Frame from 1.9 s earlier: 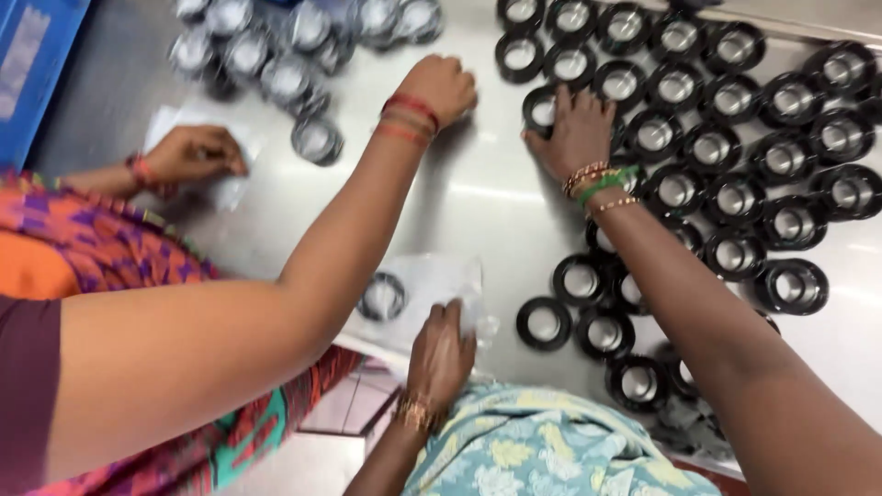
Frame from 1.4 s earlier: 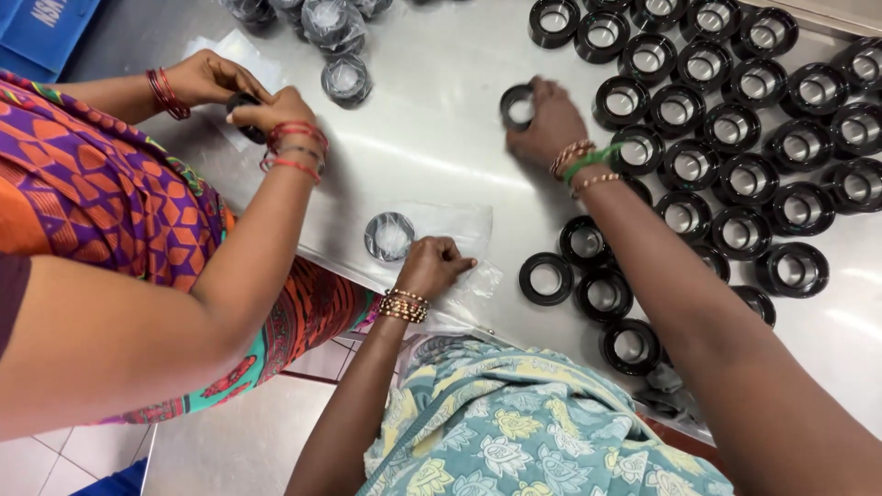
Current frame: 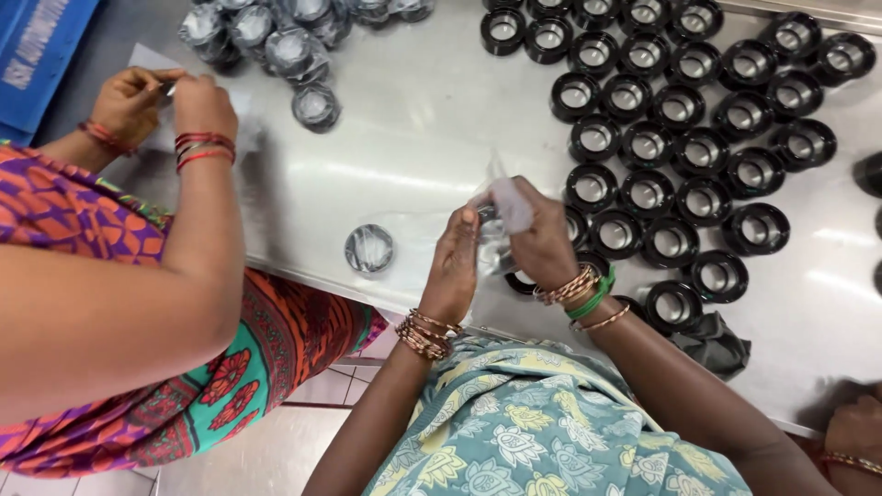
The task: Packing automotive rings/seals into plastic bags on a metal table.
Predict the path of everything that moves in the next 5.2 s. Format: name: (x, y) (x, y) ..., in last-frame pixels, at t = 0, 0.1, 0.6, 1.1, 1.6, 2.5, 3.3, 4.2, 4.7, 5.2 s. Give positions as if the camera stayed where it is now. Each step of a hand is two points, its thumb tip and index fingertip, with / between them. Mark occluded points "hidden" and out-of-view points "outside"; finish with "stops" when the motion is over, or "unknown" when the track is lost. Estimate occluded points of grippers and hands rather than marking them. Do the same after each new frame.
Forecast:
black ring seal: (492, 234) (479, 244) (466, 174) (464, 171) (464, 171) (464, 171) hidden hidden hidden hidden
black ring seal: (521, 277) (521, 275) (522, 263) (504, 246) (456, 232) (489, 227) (468, 167) stops
black ring seal: (571, 227) (571, 227) (571, 227) (571, 227) (571, 227) (571, 227) (557, 228) (474, 223) (431, 225) (488, 224)
clear plastic bag: (506, 204) (480, 240) (466, 174) (464, 171) (464, 171) (464, 171) hidden hidden hidden hidden
clear plastic bag: hidden hidden hidden (431, 226) (432, 234) (496, 193) (469, 165) stops
clear plastic bag: hidden hidden hidden hidden hidden hidden hidden (438, 235) (458, 203) (489, 192)
left hand: (464, 217)/(488, 206) (457, 211)/(488, 216) (460, 187)/(476, 157) (446, 255)/(440, 260) (431, 233)/(436, 249) (472, 220)/(476, 203) (455, 215)/(468, 173) (446, 228)/(440, 248) (436, 194)/(425, 219) (468, 215)/(490, 214)
right hand: (488, 205)/(481, 203) (474, 246)/(465, 221) (514, 296)/(508, 228) (496, 276)/(504, 218) (468, 222)/(465, 222) (500, 192)/(488, 195) (544, 267)/(544, 208) (490, 203)/(465, 215) (491, 219)/(503, 187) (499, 199)/(485, 195)

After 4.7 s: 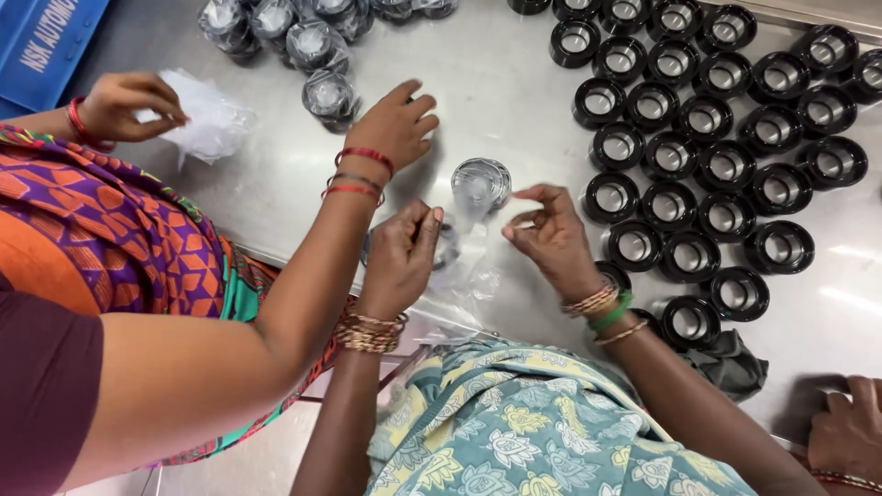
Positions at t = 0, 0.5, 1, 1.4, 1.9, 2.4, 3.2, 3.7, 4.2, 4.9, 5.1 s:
black ring seal: (438, 245) (497, 242) (470, 186) (464, 171) (349, 26) (338, 20) hidden hidden hidden hidden hidden
black ring seal: (611, 197) (611, 197) (588, 201) (593, 194) (598, 189) (586, 192) (462, 244) (449, 238) (518, 248) (355, 102) (342, 85)
black ring seal: (617, 146) (617, 146) (617, 146) (617, 146) (617, 146) (617, 146) (617, 146) (617, 146) (617, 146) (617, 146) (587, 139)
clear plastic bag: (466, 225) (498, 212) (470, 186) (464, 171) (349, 26) (338, 20) hidden hidden hidden hidden hidden
clear plastic bag: hidden hidden hidden hidden (434, 246) (434, 246) (434, 242) (463, 227) (531, 221) (355, 103) (342, 85)
left hand: (444, 213)/(433, 237) (476, 233)/(499, 230) (454, 202)/(463, 165) (488, 198)/(464, 158) (380, 51)/(354, 16) (453, 190)/(423, 154) (443, 246)/(445, 257) (451, 228)/(447, 249) (506, 244)/(516, 221) (378, 117)/(374, 91) (390, 128)/(380, 90)
right hand: (500, 236)/(512, 202) (508, 215)/(493, 210) (547, 223)/(561, 178) (568, 214)/(599, 178) (574, 211)/(606, 172) (568, 216)/(595, 170) (479, 232)/(464, 235) (506, 237)/(521, 198) (534, 208)/(516, 207) (586, 212)/(585, 198) (572, 154)/(589, 128)

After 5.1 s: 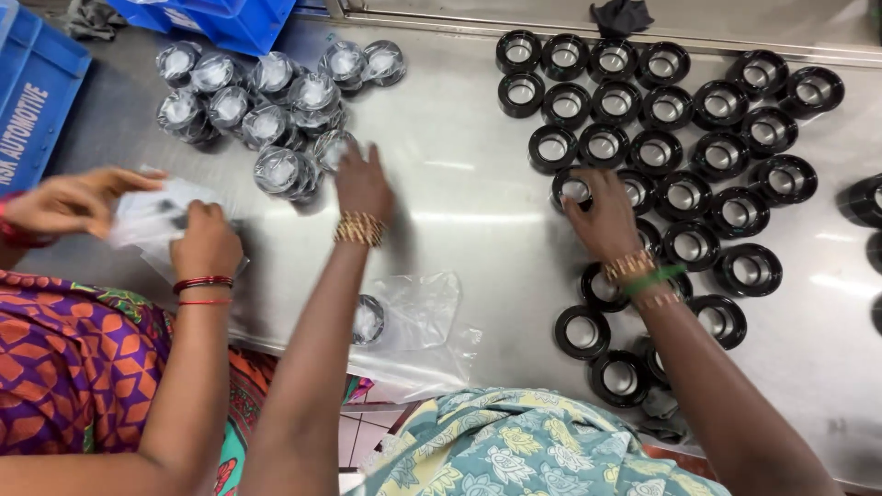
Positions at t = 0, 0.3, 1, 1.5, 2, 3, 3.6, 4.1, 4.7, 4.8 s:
black ring seal: (575, 190) (542, 147) (511, 279) (505, 280) (512, 272) (486, 266) stops
clear plastic bag: (418, 309) (419, 302) (432, 309) (432, 317) (433, 325) hidden hidden (444, 309) stops
bunch of black ring seals: (655, 103) (655, 103) (655, 103) (655, 103) (655, 103) (612, 50) (605, 53) (475, 97) (438, 135) (438, 135)
bunch of black ring seals: (685, 248) (685, 248) (685, 248) (685, 248) (685, 248) (685, 248) (685, 248) (685, 248) (674, 255) (663, 246)
left hand: (382, 188)/(370, 153) (451, 336)/(424, 301) (468, 313)/(438, 297) (439, 334)/(441, 333) (460, 360)/(448, 341) (654, 67)/(646, 18) (632, 65)/(622, 15) (481, 123)/(469, 80) (676, 353)/(679, 281) (663, 336)/(665, 268)
right hand: (561, 204)/(575, 178) (518, 167)/(556, 124) (499, 312)/(510, 256) (497, 316)/(507, 259) (506, 309)/(517, 252) (679, 39)/(710, 9) (634, 56)/(663, 15) (492, 115)/(508, 82) (694, 239)/(737, 201) (672, 230)/(713, 189)

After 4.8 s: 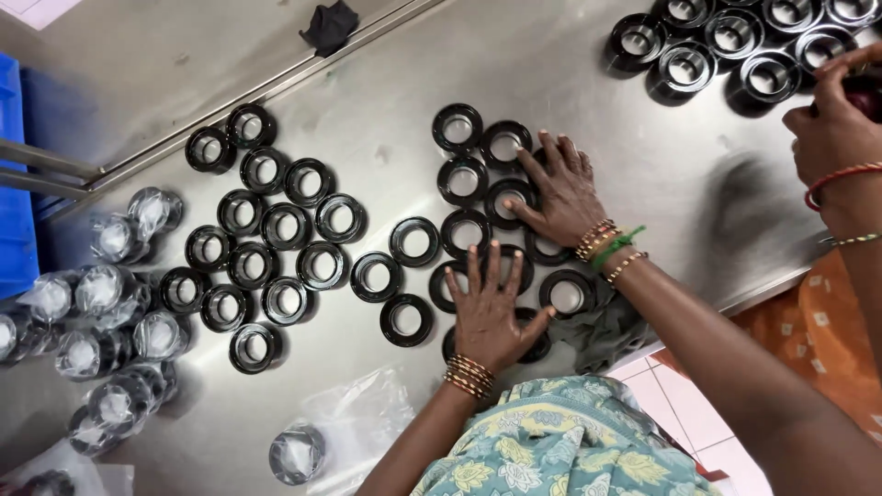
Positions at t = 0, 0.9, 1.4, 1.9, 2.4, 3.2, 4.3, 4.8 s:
black ring seal: (405, 320) (405, 320) (405, 320) (405, 320) (405, 320) (405, 320) (393, 297) (391, 302)
black ring seal: hidden (539, 290) (539, 290) (487, 301) (429, 366) (338, 443) (244, 456) outside
clear plastic bag: (358, 417) (358, 417) (382, 407) (384, 398) (391, 389) (352, 432) (242, 461) outside
bunch of black ring seals: (499, 234) (326, 210) (361, 240) stops
left hand: (552, 312)/(517, 249) (345, 283)/(303, 256) (444, 413)/(401, 387) (423, 387)/(423, 394) (421, 376)/(424, 376) (343, 400)/(359, 406) (283, 432)/(266, 408) (414, 455)/(420, 423)
right hand: (507, 206)/(519, 148) (412, 187)/(423, 142) (492, 262)/(508, 222) (476, 348)/(465, 293) (426, 355)/(432, 359) (412, 353)/(417, 330) (389, 367)/(351, 336) (391, 361)/(343, 336)

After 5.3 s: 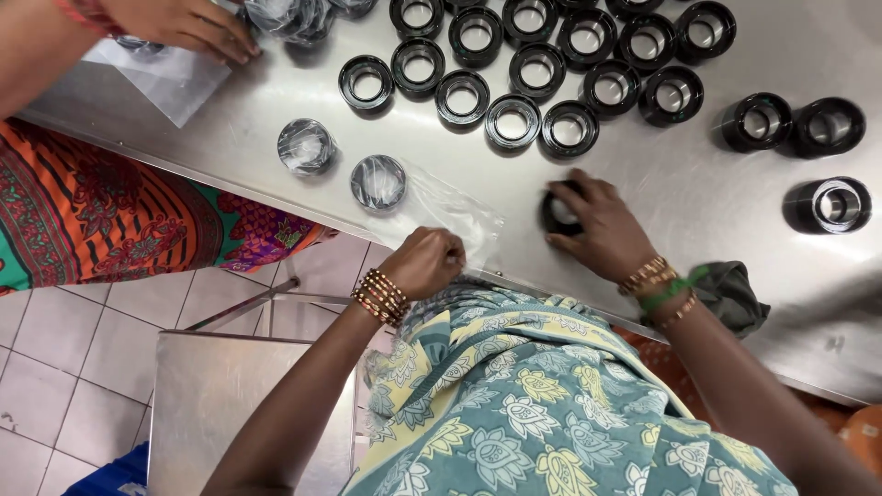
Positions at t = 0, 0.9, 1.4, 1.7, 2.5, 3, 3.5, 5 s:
black ring seal: (562, 209) (533, 208) (490, 198) (463, 201) (428, 207) (315, 155) (305, 156) (305, 156)
black ring seal: (513, 123) (513, 123) (513, 123) (513, 123) (513, 123) (525, 129) (522, 174) (475, 206)
clear plastic bag: (452, 218) (458, 209) (489, 214) (503, 187) (429, 207) (315, 155) (305, 156) (305, 156)
left hand: (457, 265)/(458, 264) (504, 218)/(497, 232) (478, 185)/(471, 196) (486, 183)/(478, 203) (433, 207)/(424, 187) (378, 205)/(364, 158) (489, 267)/(478, 233) (460, 194)/(455, 211)
right hand: (547, 243)/(548, 186) (561, 189)/(531, 195) (492, 187)/(507, 188) (516, 209)/(535, 141) (439, 234)/(433, 213) (528, 164)/(536, 117) (512, 198)/(514, 149) (480, 204)/(494, 202)

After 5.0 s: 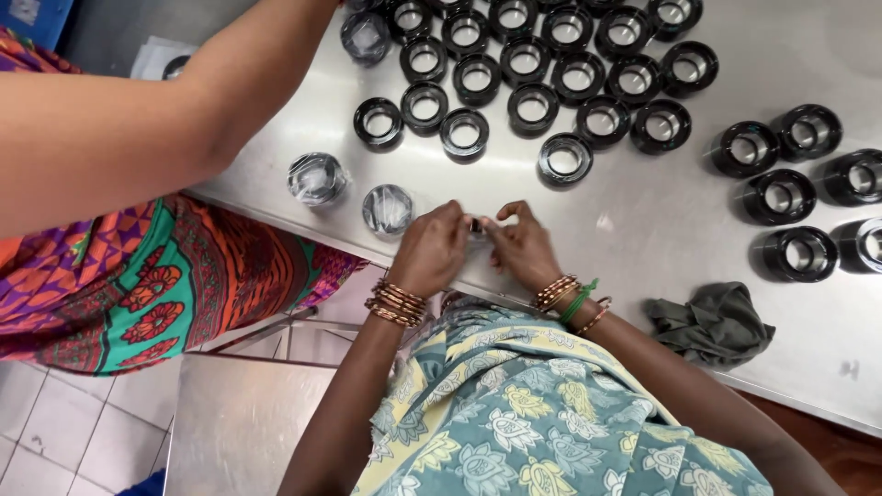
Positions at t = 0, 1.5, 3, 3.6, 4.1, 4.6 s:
black ring seal: (475, 227) (338, 194) (387, 164) hidden hidden hidden
clear plastic bag: (475, 241) (343, 194) (387, 164) hidden hidden hidden
left hand: (462, 216)/(458, 232) (360, 234)/(352, 174) outside outside (37, 299)/(50, 283) outside
right hand: (483, 226)/(497, 224) (510, 208)/(501, 184) outside outside unknown

